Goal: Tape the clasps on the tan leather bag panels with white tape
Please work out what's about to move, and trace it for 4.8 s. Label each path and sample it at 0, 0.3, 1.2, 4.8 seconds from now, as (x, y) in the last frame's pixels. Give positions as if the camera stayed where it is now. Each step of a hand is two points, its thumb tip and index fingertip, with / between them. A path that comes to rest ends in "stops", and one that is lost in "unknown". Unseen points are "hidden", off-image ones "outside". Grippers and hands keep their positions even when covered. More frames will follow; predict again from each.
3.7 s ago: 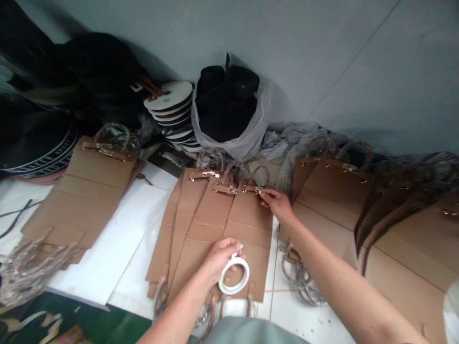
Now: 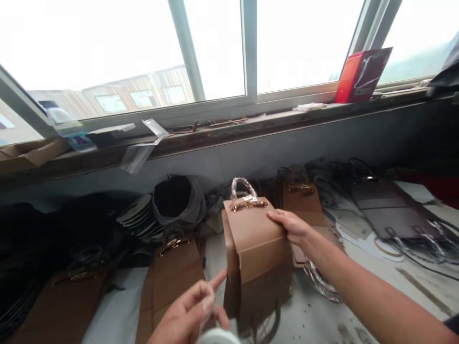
white tape roll: (217, 337) (230, 289) (235, 251) hidden
pair of tan leather bag panels: (260, 260) (264, 227) (253, 238) hidden
left hand: (213, 287)/(216, 294) (232, 252)/(228, 256) (238, 230)/(237, 233) outside
right hand: (267, 213)/(266, 216) (272, 207)/(272, 203) (261, 210)/(264, 210) unknown

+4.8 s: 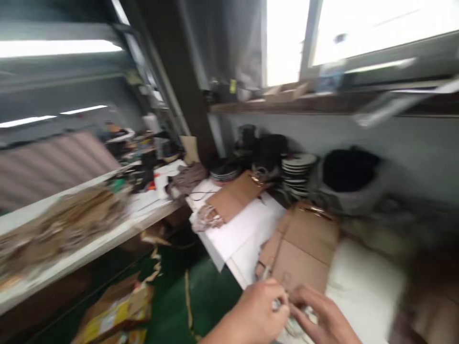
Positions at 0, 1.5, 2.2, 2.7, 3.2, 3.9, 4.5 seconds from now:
white tape roll: hidden (311, 215) (317, 208) (311, 208) (288, 219) (324, 243) (325, 249)
tan leather bag panel: (305, 253) (305, 253) (305, 253) (305, 253) (304, 248) (388, 275) outside
left hand: (289, 311)/(292, 316) (313, 201)/(316, 203) (315, 198)/(316, 195) (311, 197)/(313, 198) (291, 209)/(292, 212) (333, 227)/(331, 234) (333, 249)/(331, 248)

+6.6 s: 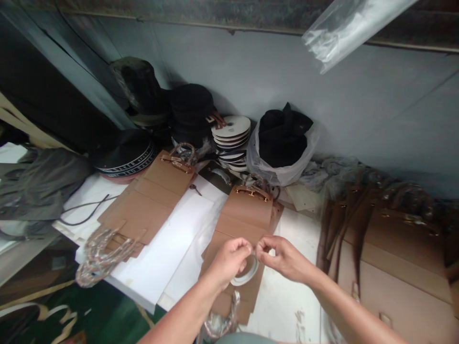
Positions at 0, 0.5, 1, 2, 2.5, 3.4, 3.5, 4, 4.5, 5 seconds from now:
white tape roll: (244, 269) (236, 256) (234, 257) (226, 274) (243, 282) (255, 292) (253, 289) (247, 270) (246, 242) (249, 226)
tan leather bag panel: (237, 234) (237, 234) (237, 234) (242, 244) (266, 265) stops
left hand: (250, 246)/(250, 252) (237, 234)/(240, 238) (237, 234)/(241, 239) (230, 252)/(234, 255) (247, 280)/(249, 273) (261, 286)/(256, 277) (261, 283)/(257, 275) (254, 266)/(259, 275) (253, 223)/(253, 223) (251, 209)/(252, 212)
right hand: (258, 256)/(263, 264) (251, 190)/(251, 194) (249, 189)/(251, 188) (256, 197)/(257, 199) (296, 237)/(298, 230) (259, 288)/(260, 294) (259, 285)/(259, 289) (259, 265)/(259, 269) (266, 226)/(266, 230) (263, 210)/(263, 214)

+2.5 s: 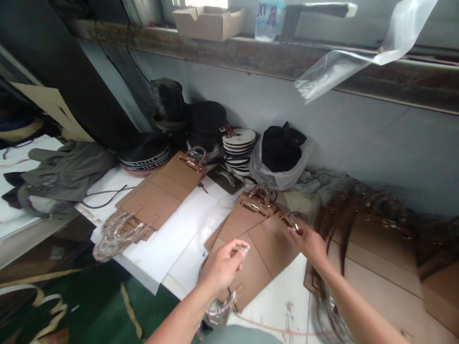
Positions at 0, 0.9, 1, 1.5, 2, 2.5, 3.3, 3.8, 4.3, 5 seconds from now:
white tape roll: (242, 253) (252, 261) (250, 258) (246, 244) (246, 228) (249, 215) (243, 214) (241, 214) (241, 214) (246, 235)
tan leather bag panel: (233, 222) (233, 222) (233, 222) (233, 222) (233, 222) (233, 222) (233, 222) (233, 222) (245, 200) (238, 251)
left hand: (246, 251)/(248, 248) (257, 254)/(253, 252) (257, 252)/(254, 251) (252, 241)/(255, 248) (253, 213)/(252, 214) (252, 201)/(252, 205) (244, 200)/(247, 200) (243, 201)/(245, 201) (243, 200)/(245, 201) (253, 217)/(256, 220)
right hand: (288, 228)/(291, 224) (255, 253)/(256, 262) (255, 252)/(255, 260) (256, 241)/(256, 246) (263, 214)/(263, 219) (261, 205)/(261, 209) (255, 203)/(257, 206) (254, 204)/(257, 205) (255, 206)/(255, 209) (262, 222)/(263, 223)

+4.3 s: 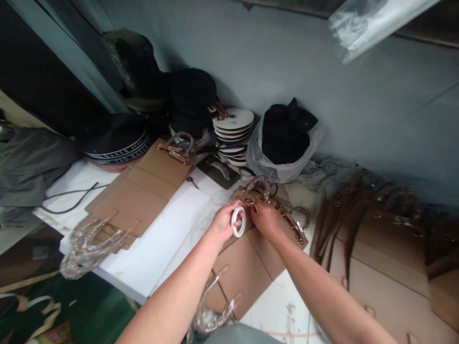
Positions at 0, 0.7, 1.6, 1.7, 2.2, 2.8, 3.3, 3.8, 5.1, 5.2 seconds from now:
white tape roll: (238, 221) (245, 251) (232, 270) (232, 267) (244, 255) (249, 247) (246, 239) (242, 255) (201, 293) (196, 297)
tan leather bag panel: (242, 199) (238, 263) (219, 286) (220, 288) (213, 267) stops
left hand: (240, 202)/(243, 204) (254, 228)/(257, 229) (244, 252)/(244, 246) (243, 252)/(242, 244) (253, 255)/(250, 241) (256, 244)/(259, 245) (254, 237)/(257, 241) (248, 235)/(247, 237) (209, 269)/(211, 272) (204, 272)/(207, 268)
right hand: (253, 206)/(254, 209) (262, 225)/(263, 225) (244, 243)/(246, 241) (249, 244)/(249, 239) (251, 254)/(251, 258) (260, 243)/(259, 247) (260, 237)/(260, 241) (260, 196)/(259, 199) unknown

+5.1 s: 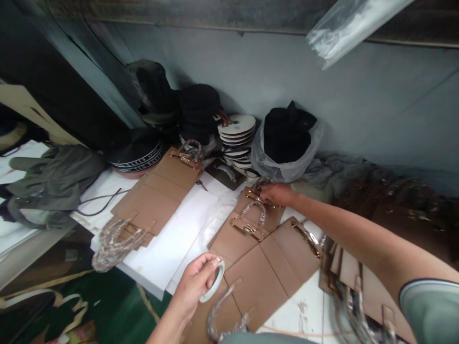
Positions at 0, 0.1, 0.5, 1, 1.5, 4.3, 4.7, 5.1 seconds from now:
white tape roll: (212, 280) (207, 283) (192, 261) (195, 280) (196, 265) hidden (274, 331) outside
tan leather bag panel: (271, 272) (271, 272) (271, 272) (269, 283) (267, 297) (435, 268) (413, 272) (413, 272)
tan leather bag panel: (224, 258) (224, 258) (224, 258) (212, 276) (222, 273) hidden hidden hidden
left hand: (217, 258)/(220, 262) (213, 260)/(216, 259) (208, 260)/(206, 256) (217, 262)/(213, 262) (216, 256)/(214, 256) unknown

